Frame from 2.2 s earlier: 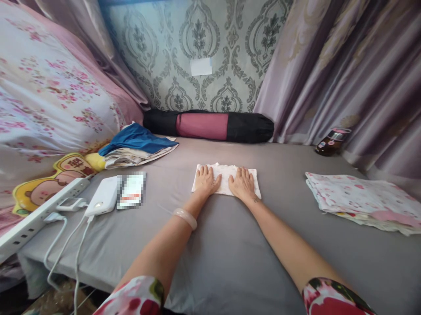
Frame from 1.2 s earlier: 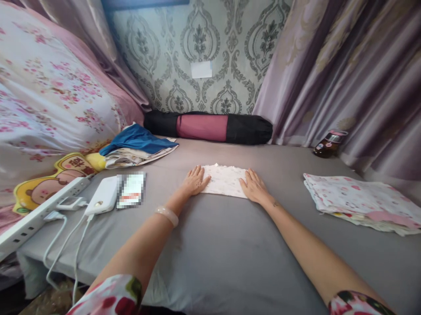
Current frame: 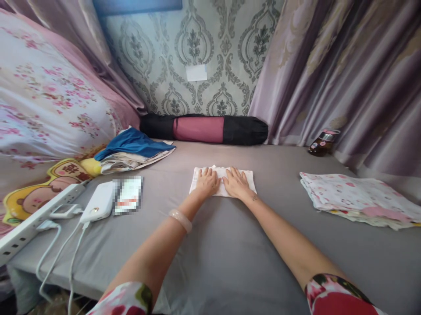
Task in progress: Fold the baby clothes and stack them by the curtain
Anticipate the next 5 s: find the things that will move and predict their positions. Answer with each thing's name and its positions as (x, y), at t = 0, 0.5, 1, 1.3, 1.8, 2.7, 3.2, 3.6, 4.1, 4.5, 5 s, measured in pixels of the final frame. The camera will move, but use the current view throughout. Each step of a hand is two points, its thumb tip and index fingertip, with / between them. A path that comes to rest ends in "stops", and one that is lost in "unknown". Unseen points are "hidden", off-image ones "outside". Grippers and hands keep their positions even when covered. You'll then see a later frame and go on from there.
left hand: (219, 179)/(216, 175) (221, 180)/(219, 174) (203, 181)/(203, 176) (202, 180)/(202, 176) (194, 178)/(197, 174) (187, 174)/(191, 172) (191, 175)/(194, 170) (198, 182)/(203, 175) (203, 182)/(205, 175) (207, 185)/(205, 176) (207, 185)/(205, 176)
right hand: (225, 178)/(227, 171) (224, 179)/(224, 171) (211, 177)/(213, 169) (210, 178)/(213, 170) (201, 176)/(204, 169) (192, 179)/(192, 170) (197, 175)/(198, 168) (202, 177)/(202, 170) (212, 177)/(212, 170) (214, 178)/(215, 171) (225, 179)/(226, 171)

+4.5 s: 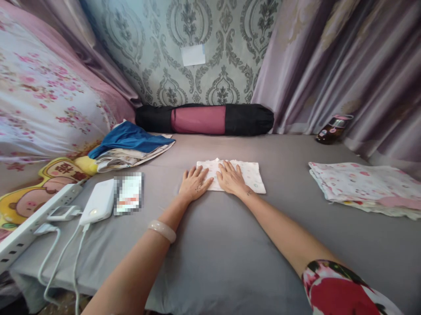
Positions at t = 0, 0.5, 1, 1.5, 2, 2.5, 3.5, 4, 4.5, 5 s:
white patterned baby garment: (229, 176) (229, 176) (229, 176) (229, 176) (229, 176) (229, 176) (229, 176) (230, 176) (229, 175) (234, 162)
left hand: (211, 180)/(209, 170) (211, 180)/(209, 170) (211, 180)/(208, 170) (211, 180)/(208, 170) (211, 180)/(208, 170) (211, 180)/(208, 170) (207, 167)/(208, 164) (207, 168)/(208, 164) (206, 165)/(207, 163) (208, 151)/(209, 150)
right hand: (218, 173)/(219, 164) (230, 172)/(231, 164) (231, 173)/(232, 165) (241, 173)/(246, 165) (244, 173)/(250, 164) (246, 174)/(253, 166) (251, 168)/(247, 168) (252, 169)/(247, 169) (253, 166)/(248, 162) (263, 151)/(258, 149)

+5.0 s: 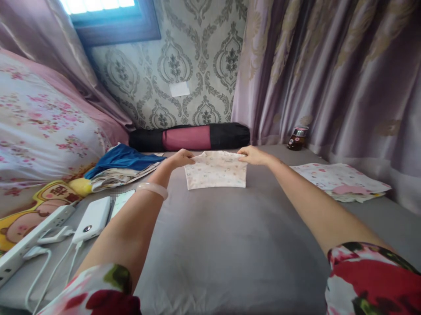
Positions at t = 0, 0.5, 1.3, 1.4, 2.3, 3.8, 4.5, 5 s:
white patterned baby garment: (216, 170) (217, 172) (217, 188) stops
left hand: (194, 163)/(196, 162) (192, 171)/(194, 169) (189, 201)/(196, 200) (197, 196)/(196, 200) (212, 184)/(211, 178) (213, 188)/(207, 180) (212, 191)/(207, 185) (203, 191)/(200, 185)
right hand: (240, 159)/(236, 158) (242, 169)/(238, 167) (248, 200)/(241, 199) (240, 192)/(240, 197) (215, 185)/(214, 178) (226, 183)/(229, 175) (220, 184)/(222, 176) (214, 186)/(217, 178)

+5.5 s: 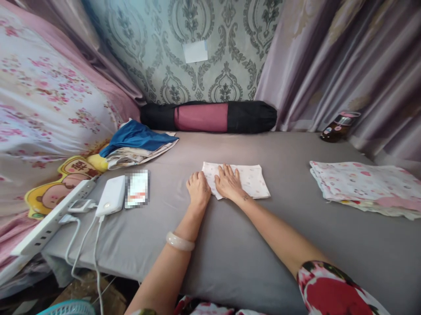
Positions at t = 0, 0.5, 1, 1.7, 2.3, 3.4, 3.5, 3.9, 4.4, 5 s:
left hand: (204, 179)/(204, 175) (201, 179)/(202, 174) (199, 178)/(200, 174) (198, 174)/(197, 171) (194, 176)/(196, 171) (217, 184)/(216, 174) (219, 185)/(216, 175) (225, 188)/(219, 175) (224, 188)/(220, 175) (207, 176)/(204, 171)
right hand: (217, 176)/(219, 166) (212, 174)/(215, 165) (208, 174)/(211, 165) (202, 173)/(203, 164) (201, 181)/(201, 169) (220, 177)/(221, 168) (223, 177)/(223, 168) (230, 177)/(230, 168) (233, 178)/(233, 169) (260, 169)/(257, 167)

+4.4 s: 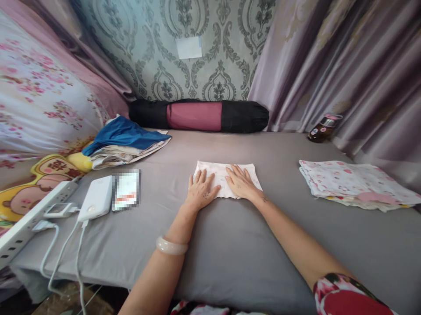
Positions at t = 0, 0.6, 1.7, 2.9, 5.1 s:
white patterned baby garment: (226, 179) (227, 180) (231, 181) (373, 173) (329, 174)
left hand: (218, 187)/(214, 175) (201, 175)/(198, 170) (207, 168)/(202, 170) (334, 163)/(334, 166) (216, 178)/(214, 172)
right hand: (227, 177)/(227, 168) (254, 168)/(250, 166) (256, 175)/(256, 179) (410, 165)/(409, 166) unknown

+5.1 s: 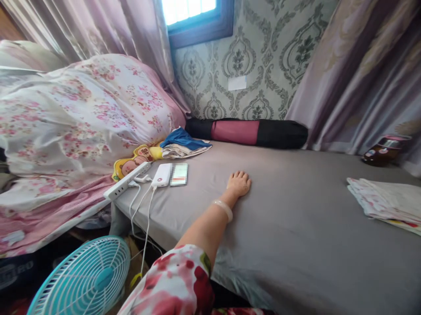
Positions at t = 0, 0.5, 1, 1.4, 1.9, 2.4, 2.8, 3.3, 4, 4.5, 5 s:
blue baby shirt: (183, 140) (183, 140) (183, 140) (183, 140) (198, 147) (214, 156) (229, 163) (229, 170) (267, 190) (271, 192) (258, 197)
left hand: (251, 180)/(249, 176) (251, 180)/(248, 177) (241, 175)/(244, 177) (189, 148)/(192, 148) unknown

